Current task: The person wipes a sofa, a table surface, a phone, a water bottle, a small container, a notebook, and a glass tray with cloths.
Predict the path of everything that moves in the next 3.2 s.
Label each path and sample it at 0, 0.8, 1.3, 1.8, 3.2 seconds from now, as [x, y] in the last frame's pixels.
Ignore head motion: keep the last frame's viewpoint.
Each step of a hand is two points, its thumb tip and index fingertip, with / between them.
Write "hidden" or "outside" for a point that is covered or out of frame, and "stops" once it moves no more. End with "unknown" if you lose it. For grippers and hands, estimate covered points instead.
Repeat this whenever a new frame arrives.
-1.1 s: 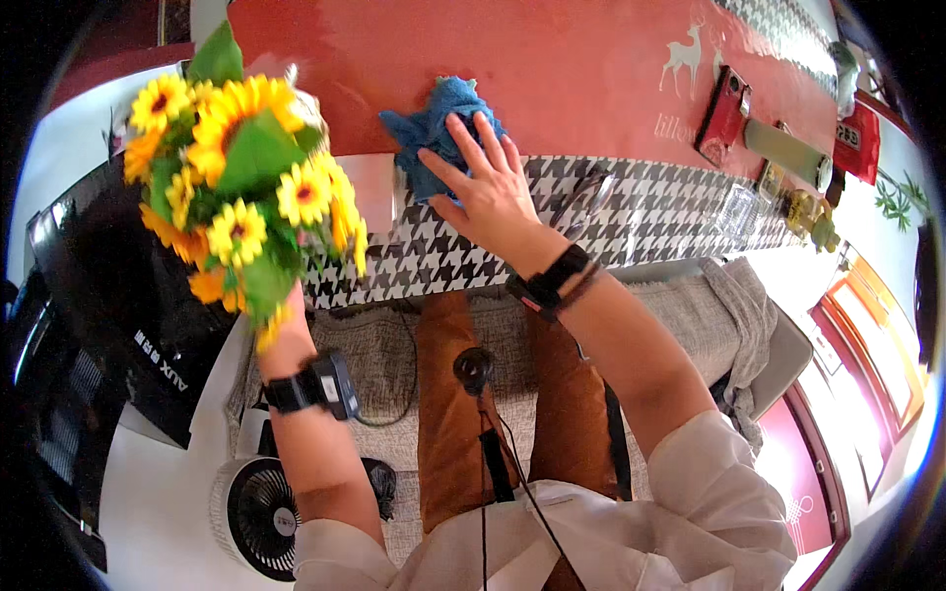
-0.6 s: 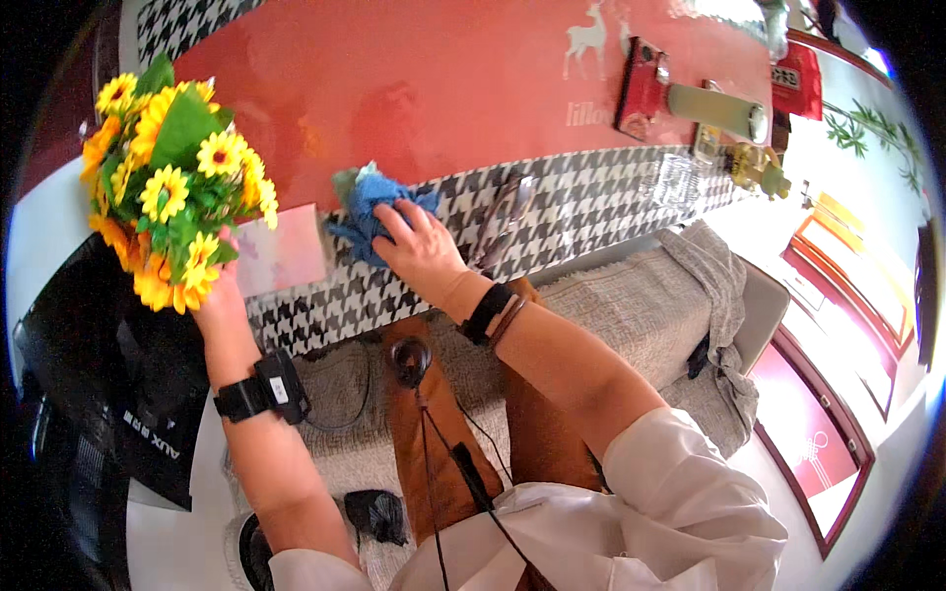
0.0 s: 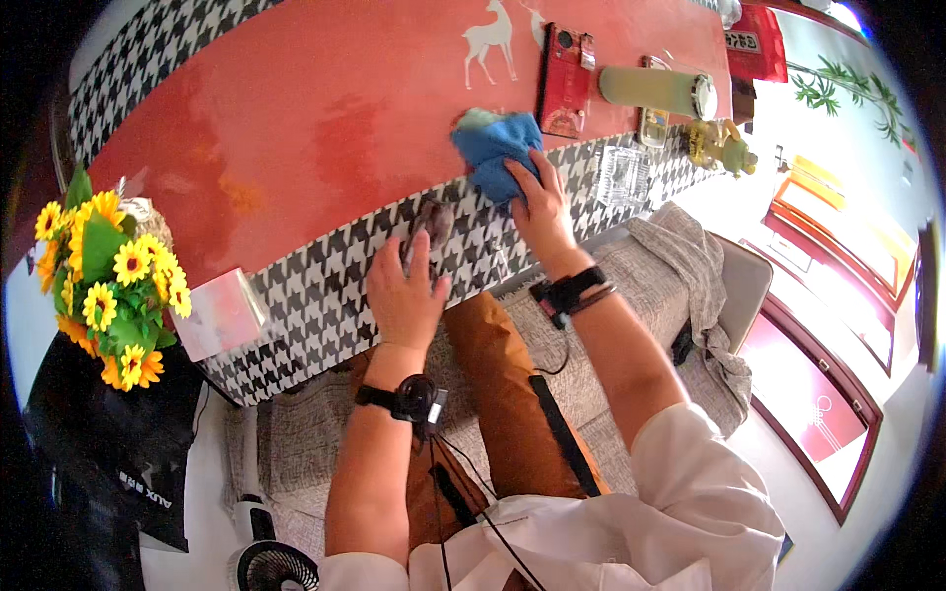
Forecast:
blue cloth: [498, 151] [528, 257] [588, 229] [602, 263] [721, 415]
tinted glasses: [432, 232] [293, 217] [293, 217] [293, 217] hidden
square clear glass tray: [622, 174] [622, 174] [616, 178] [451, 194] [629, 247]
left hand: [440, 276]/[421, 234] [351, 256]/[312, 229] [598, 187]/[577, 151] [421, 218]/[388, 202] [571, 261]/[557, 235]
right hand: [522, 200]/[510, 165] [544, 290]/[541, 269] [591, 241]/[598, 203] [608, 275]/[612, 270] [716, 432]/[714, 427]

